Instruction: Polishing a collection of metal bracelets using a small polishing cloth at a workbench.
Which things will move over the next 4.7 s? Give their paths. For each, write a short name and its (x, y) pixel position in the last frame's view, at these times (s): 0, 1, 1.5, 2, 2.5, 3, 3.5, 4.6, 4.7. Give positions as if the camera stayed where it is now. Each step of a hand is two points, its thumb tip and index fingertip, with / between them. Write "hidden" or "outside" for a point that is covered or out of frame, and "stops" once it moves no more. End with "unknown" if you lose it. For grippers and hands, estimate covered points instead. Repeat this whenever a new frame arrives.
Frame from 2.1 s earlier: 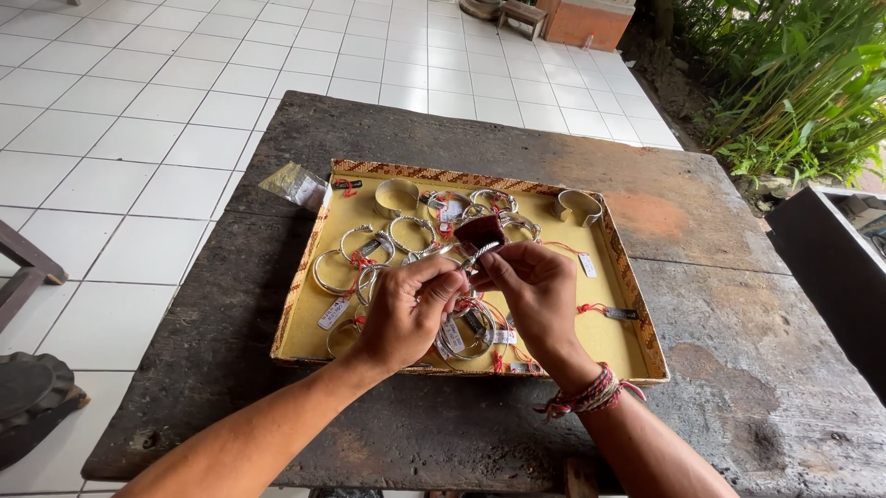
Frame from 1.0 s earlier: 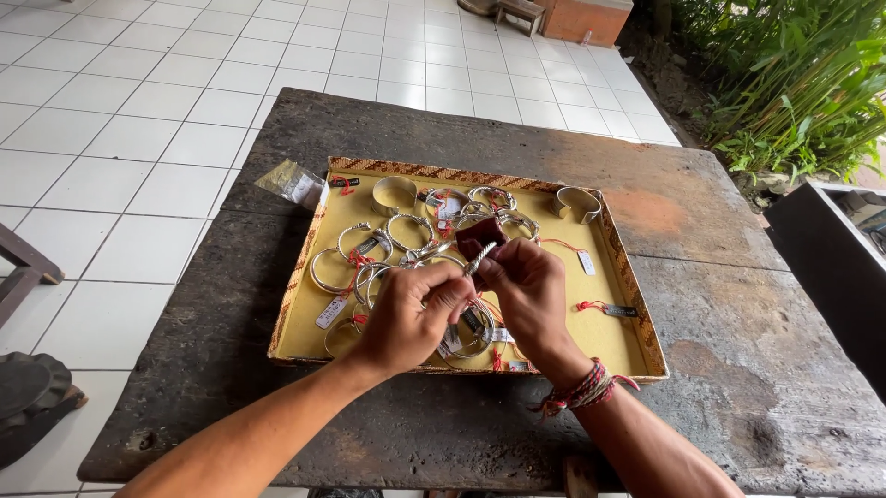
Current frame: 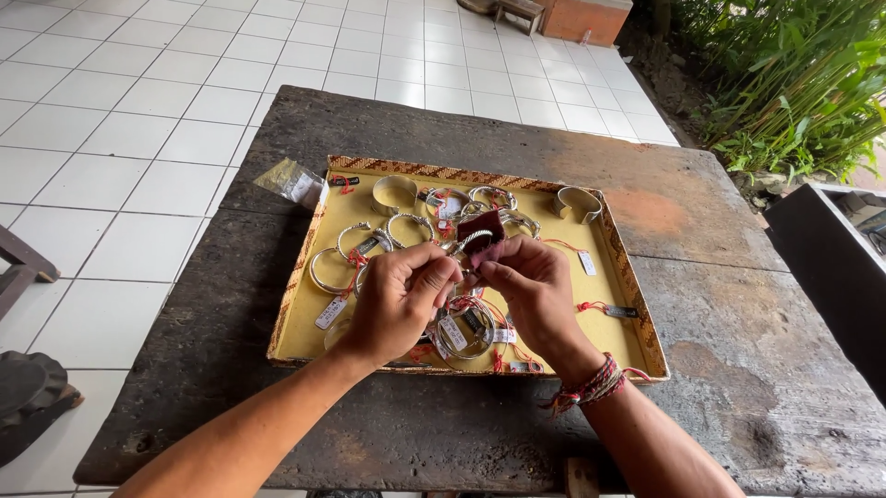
twisted silver bracelet: (467, 245) (462, 266) (469, 264) (476, 263) (477, 258) (480, 263) (483, 266) (478, 278) (477, 280)
small maroon polishing cloth: (480, 234) (469, 251) (466, 262) (478, 240) (479, 239) (455, 265) (481, 235) (461, 263) (479, 255)
left hand: (451, 256)/(459, 290) (453, 261)/(462, 296) (473, 267)/(469, 309) (465, 267)/(465, 303) (463, 266)/(464, 301) (467, 268)/(463, 310) (474, 281)/(472, 311) stops
right hand: (477, 262)/(481, 257) (503, 266)/(475, 242) (484, 261)/(472, 259) (496, 257)/(489, 245) (482, 261)/(484, 251) (479, 268)/(460, 256) (481, 254)/(478, 251) (484, 262)/(466, 255) (494, 254)/(478, 246)

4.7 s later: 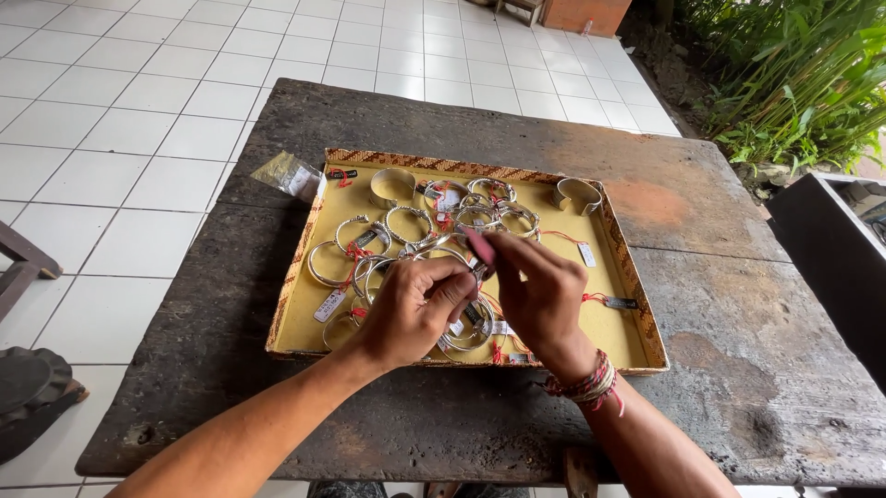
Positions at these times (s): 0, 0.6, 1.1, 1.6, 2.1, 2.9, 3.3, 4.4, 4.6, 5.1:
twisted silver bracelet: (478, 271) (475, 239) (465, 239) (490, 259) (484, 259) (490, 263) (495, 263) (469, 241) (467, 256) (474, 260)
small maroon polishing cloth: (479, 246) (488, 224) (483, 233) (480, 245) (481, 242) (481, 241) (488, 246) (484, 245) (472, 249) (475, 248)
left hand: (474, 269)/(471, 306) (456, 254)/(466, 283) (448, 246)/(459, 271) (481, 278)/(478, 310) (476, 272)/(475, 310) (481, 275)/(477, 305) (484, 281)/(480, 307) (455, 248)/(464, 284) (464, 252)/(467, 293) (470, 262)/(470, 300)
right hand: (495, 245)/(478, 238) (491, 237)/(477, 231) (492, 255)/(477, 216) (477, 250)/(482, 248) (495, 246)/(487, 244) (485, 237)/(485, 231) (462, 251)/(473, 244) (481, 244)/(472, 247) (480, 246)/(470, 235) (484, 249)/(470, 240)

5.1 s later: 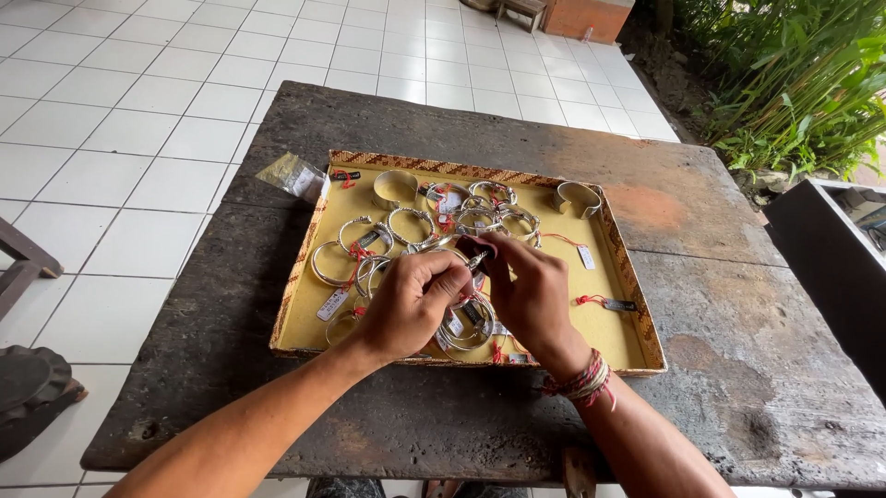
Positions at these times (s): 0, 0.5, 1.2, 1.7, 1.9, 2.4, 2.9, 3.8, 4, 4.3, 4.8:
twisted silver bracelet: (475, 260) (471, 258) (472, 266) (472, 255) (468, 249) (462, 261) (464, 263) (468, 266) (459, 273) (470, 250) (470, 241)
small maroon polishing cloth: (476, 249) (483, 254) (484, 274) (485, 269) (491, 262) (477, 274) (473, 276) (468, 292) (477, 297) (475, 271) (455, 288)
left hand: (471, 263)/(471, 300) (461, 251)/(465, 287) (458, 254)/(457, 288) (452, 250)/(461, 267) (448, 246)/(456, 263) (459, 252)/(464, 270) (466, 258)/(467, 280) (467, 258)/(470, 281) (467, 258)/(469, 277) (444, 244)/(459, 234) (460, 254)/(464, 245)
right hand: (485, 251)/(471, 241) (481, 253)/(470, 247) (468, 280)/(464, 290) (484, 264)/(477, 279) (499, 260)/(488, 247) (473, 271)/(474, 262) (464, 281)/(465, 272) (462, 283)/(469, 288) (468, 288)/(471, 292) (480, 259)/(476, 269) (457, 275)/(455, 278)

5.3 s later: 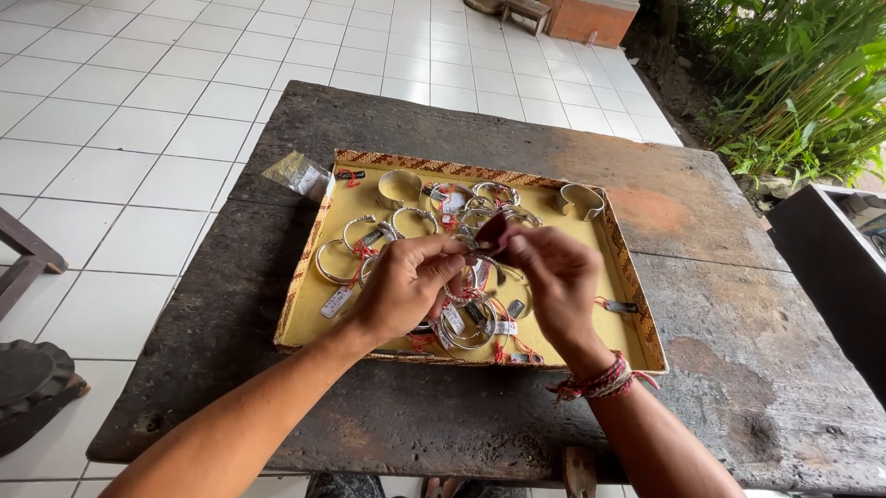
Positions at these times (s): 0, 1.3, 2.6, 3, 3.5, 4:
twisted silver bracelet: (475, 249) (461, 247) (453, 244) (454, 243) (469, 254) (479, 250)
small maroon polishing cloth: (496, 235) (473, 260) (467, 254) (465, 250) (482, 255) (486, 239)
left hand: (462, 258)/(476, 259) (465, 259)/(471, 279) (465, 256)/(466, 292) (462, 259)/(464, 288) (456, 246)/(463, 272) (465, 261)/(477, 276)
right hand: (504, 235)/(499, 232) (478, 260)/(476, 259) (476, 257)/(471, 263) (479, 256)/(472, 257) (490, 258)/(484, 252) (479, 258)/(488, 250)

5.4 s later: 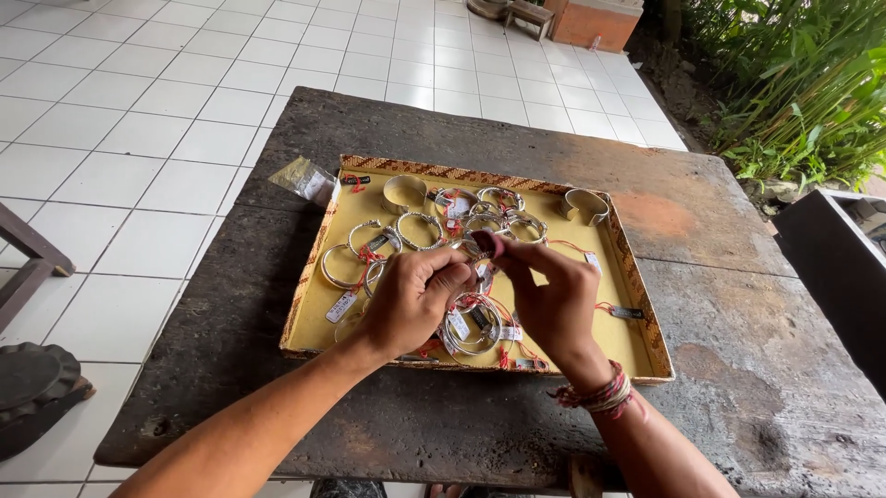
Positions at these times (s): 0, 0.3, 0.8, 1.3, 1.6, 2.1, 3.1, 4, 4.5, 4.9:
small maroon polishing cloth: (487, 245) (485, 247) (474, 264) (493, 264) (472, 272) (471, 272) (488, 273) (478, 267) (494, 260) (492, 248)
left hand: (472, 261)/(475, 291) (467, 260)/(473, 291) (475, 263)/(477, 295) (468, 266)/(480, 269) (469, 271)/(480, 280) (466, 267)/(476, 277) (456, 251)/(471, 263) (472, 263)/(482, 283) (459, 255)/(476, 267) (467, 263)/(476, 278)
right hand: (499, 255)/(494, 251) (495, 259)/(490, 248) (493, 274)/(471, 264) (498, 261)/(495, 248) (478, 275)/(469, 274) (481, 275)/(472, 273) (498, 269)/(492, 265) (484, 270)/(481, 271) (504, 261)/(507, 248) (488, 256)/(487, 259)

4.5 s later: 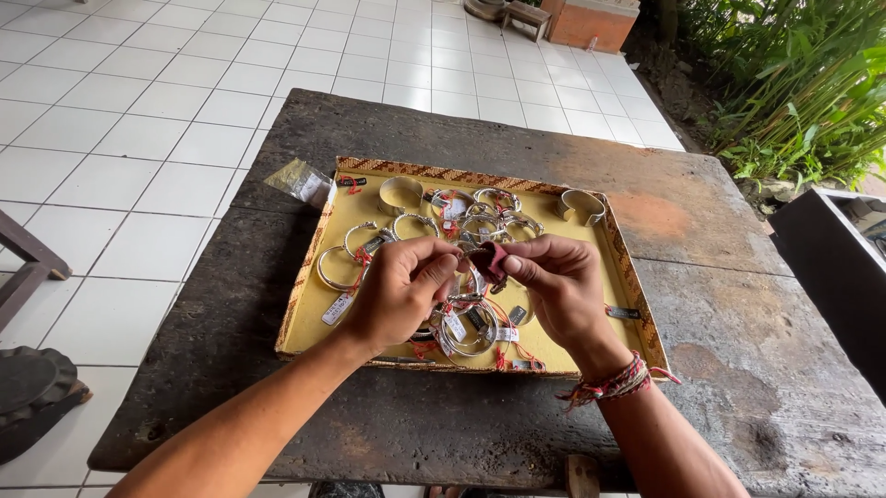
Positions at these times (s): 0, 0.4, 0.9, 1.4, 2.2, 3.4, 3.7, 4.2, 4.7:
small maroon polishing cloth: (489, 260) (486, 248) (481, 268) (482, 256) (491, 253) (489, 269) (497, 269) (513, 258) (532, 237)
left hand: (454, 255)/(471, 267) (461, 264)/(471, 279) (461, 260)/(472, 279) (436, 241)/(453, 251) (478, 287)/(484, 305) (454, 259)/(474, 266) (455, 257)/(473, 265) (452, 253)/(472, 258) (443, 244)/(462, 248)
right hand: (498, 261)/(502, 248) (482, 257)/(481, 260) (483, 269)/(485, 261) (495, 266)/(499, 254) (496, 260)/(504, 255) (493, 278)/(508, 272) (500, 265)/(513, 270) (527, 240)/(522, 252) (554, 219)/(542, 226)

